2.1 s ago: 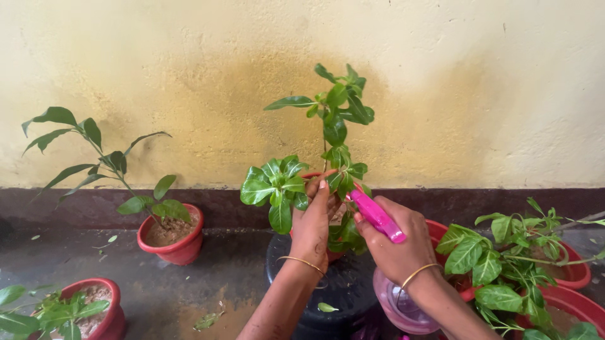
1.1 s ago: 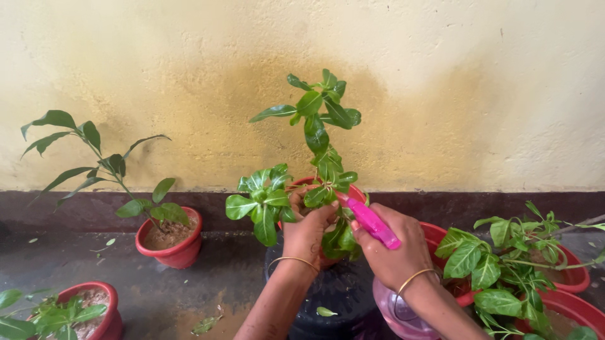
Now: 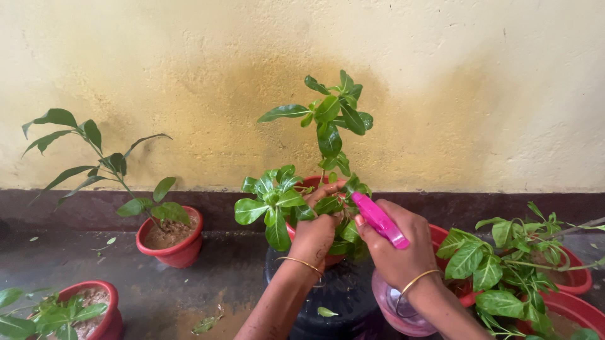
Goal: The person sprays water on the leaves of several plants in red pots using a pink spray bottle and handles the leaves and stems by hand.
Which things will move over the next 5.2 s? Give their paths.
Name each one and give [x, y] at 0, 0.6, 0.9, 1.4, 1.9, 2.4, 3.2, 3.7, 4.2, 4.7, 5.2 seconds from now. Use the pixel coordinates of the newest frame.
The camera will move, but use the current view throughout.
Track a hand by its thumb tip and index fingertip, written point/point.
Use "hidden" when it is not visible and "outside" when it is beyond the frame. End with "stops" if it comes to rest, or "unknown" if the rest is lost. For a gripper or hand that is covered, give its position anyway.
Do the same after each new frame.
pink spray bottle: [397, 267] [402, 266] [404, 269] [399, 270] [395, 271] [395, 270] [400, 266] [396, 263] [397, 260] [398, 251] [392, 250]
left hand: [341, 213]/[347, 185] [341, 211]/[338, 187] [337, 207]/[339, 188] [339, 215]/[342, 201] [328, 225]/[341, 208] [333, 223]/[344, 208] [341, 223]/[349, 211] [339, 223]/[348, 211] [341, 220]/[347, 210] stops
right hand: [358, 218]/[365, 219] [369, 214]/[373, 213] [371, 218]/[374, 216] [359, 221]/[366, 220] [353, 222]/[363, 221] [354, 220]/[363, 222] [369, 203]/[376, 218] [366, 208]/[369, 206] [370, 205]/[376, 212] [380, 192]/[378, 207] [373, 199]/[373, 202]

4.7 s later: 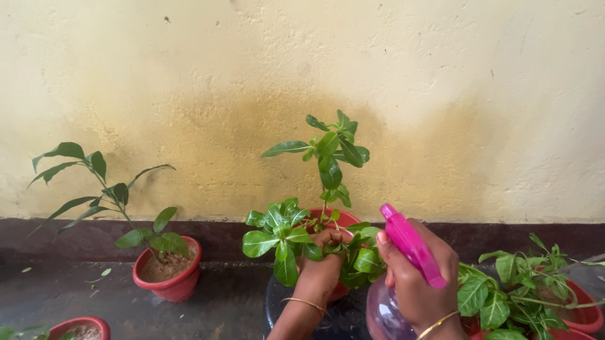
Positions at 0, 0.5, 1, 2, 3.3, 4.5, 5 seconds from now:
pink spray bottle: [401, 288] [394, 287] [400, 287] [412, 299] [394, 311] [384, 305] [375, 281]
left hand: [347, 253]/[349, 241] [346, 250]/[348, 238] [346, 248]/[321, 211] [320, 256]/[290, 252] [293, 227]/[298, 239] [295, 246]/[297, 247] [302, 240]/[298, 237]
right hand: [382, 229]/[380, 242] [375, 234]/[375, 238] [390, 249]/[378, 228] [392, 253]/[383, 240] [371, 274]/[366, 262] [361, 260]/[353, 247] [357, 242]/[367, 234]

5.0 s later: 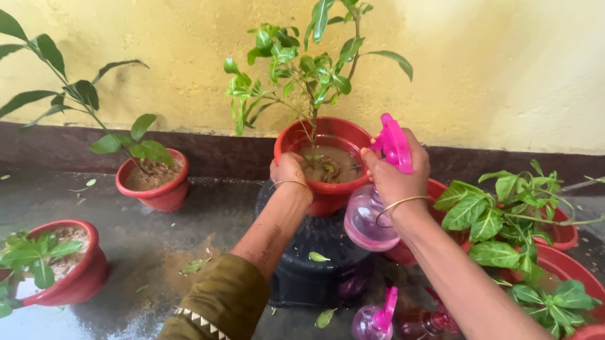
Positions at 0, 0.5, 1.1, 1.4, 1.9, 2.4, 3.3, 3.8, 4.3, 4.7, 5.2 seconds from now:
pink spray bottle: [380, 192] [372, 163] [369, 164] [366, 162] [368, 166] [351, 192] [334, 217] [334, 211] [349, 200] [361, 198] [361, 190]
left hand: [297, 155]/[293, 154] [307, 160]/[285, 155] [307, 123]/[309, 109] [349, 198]/[352, 149] [355, 209]/[353, 150] [309, 106]/[308, 89] [278, 115]/[295, 110] [242, 127]/[262, 106] [279, 102]/[316, 98] [308, 92]/[335, 94] [313, 109]/[329, 118]
right hand: [364, 150]/[375, 142] [355, 124]/[383, 114] [348, 139]/[395, 108] [341, 136]/[397, 104] [345, 166]/[368, 124] [334, 185]/[327, 170] [307, 203]/[304, 169] [310, 198]/[312, 158] [330, 178]/[335, 141] [340, 175]/[344, 137] [342, 170]/[345, 142]

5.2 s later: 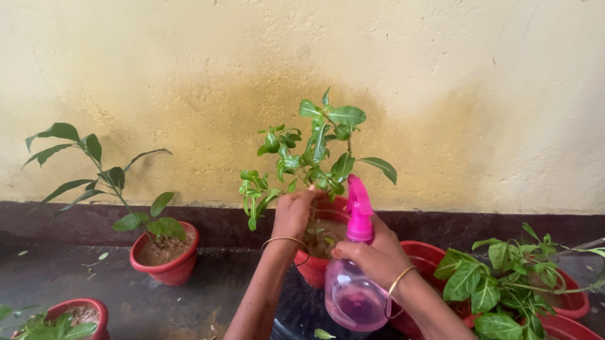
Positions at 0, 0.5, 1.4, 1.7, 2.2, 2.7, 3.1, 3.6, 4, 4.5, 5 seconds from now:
pink spray bottle: [357, 264] [361, 259] [359, 247] [359, 246] [364, 241] [357, 246] [358, 252] [354, 275] [351, 280] [352, 279] [363, 272]
left hand: [312, 189]/[327, 195] [314, 197]/[324, 201] [319, 199]/[309, 213] [323, 199]/[309, 211] [335, 192]/[329, 204] [334, 175]/[339, 166] [272, 154]/[330, 151] [247, 168]/[303, 150] [259, 167]/[311, 149] [280, 170]/[325, 167] [277, 169]/[321, 166]
right hand: [338, 247]/[341, 220] [342, 243]/[346, 217] [342, 239]/[339, 228] [343, 245]/[340, 219] [351, 234]/[348, 214] [342, 242]/[339, 219] [338, 246]/[335, 217] [335, 269]/[329, 235] [327, 275]/[324, 261] [330, 274]/[324, 263] [341, 261]/[338, 250]

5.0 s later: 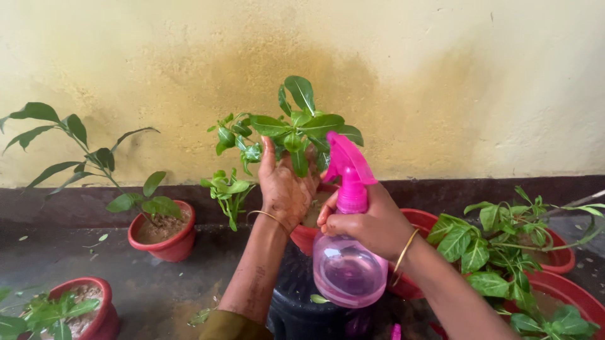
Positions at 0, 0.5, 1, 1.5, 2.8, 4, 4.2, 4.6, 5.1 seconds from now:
pink spray bottle: [351, 234] [363, 221] [356, 232] [352, 235] [349, 234] [342, 240] stops
left hand: [261, 138]/[307, 133] [258, 137]/[302, 132] [265, 137]/[314, 136] [268, 124]/[304, 117] [254, 115]/[281, 117] [293, 135]/[284, 112] [295, 140]/[288, 119] [302, 142]/[299, 124] [231, 128]/[251, 118]
right hand: [328, 225]/[326, 215] [342, 209]/[342, 204] [333, 223]/[334, 216] [327, 225]/[328, 184] [326, 226]/[324, 189] [316, 235]/[315, 171] [316, 235]/[314, 176] [322, 233]/[320, 200] [314, 236]/[309, 167]

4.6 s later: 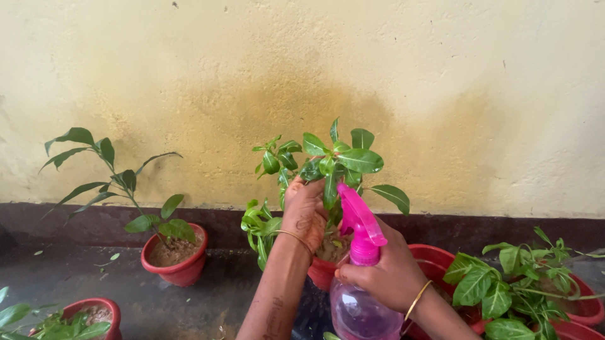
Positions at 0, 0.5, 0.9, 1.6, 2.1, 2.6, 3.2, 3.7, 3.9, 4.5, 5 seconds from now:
pink spray bottle: [366, 278] [363, 279] [348, 275] [344, 272] [349, 272] [358, 269] [373, 271] [386, 271] [394, 273] [393, 276] [396, 279]
left hand: [327, 177]/[325, 159] [260, 159]/[278, 151] [244, 151]/[273, 137] [298, 153]/[297, 141] [299, 152]/[298, 143] [291, 150]/[296, 144] [309, 172]/[345, 195] [314, 172]/[366, 179] [306, 179]/[357, 176] [305, 179]/[357, 165] [305, 178]/[356, 165]
right hand: [344, 270]/[343, 236] [338, 274]/[335, 203] [322, 268]/[320, 212] [318, 271]/[319, 232] [318, 267]/[325, 221] [329, 261]/[336, 214] [352, 256]/[355, 222] [364, 254]/[369, 223] [372, 252]/[377, 222] [370, 258]/[374, 245] [368, 262]/[373, 246]

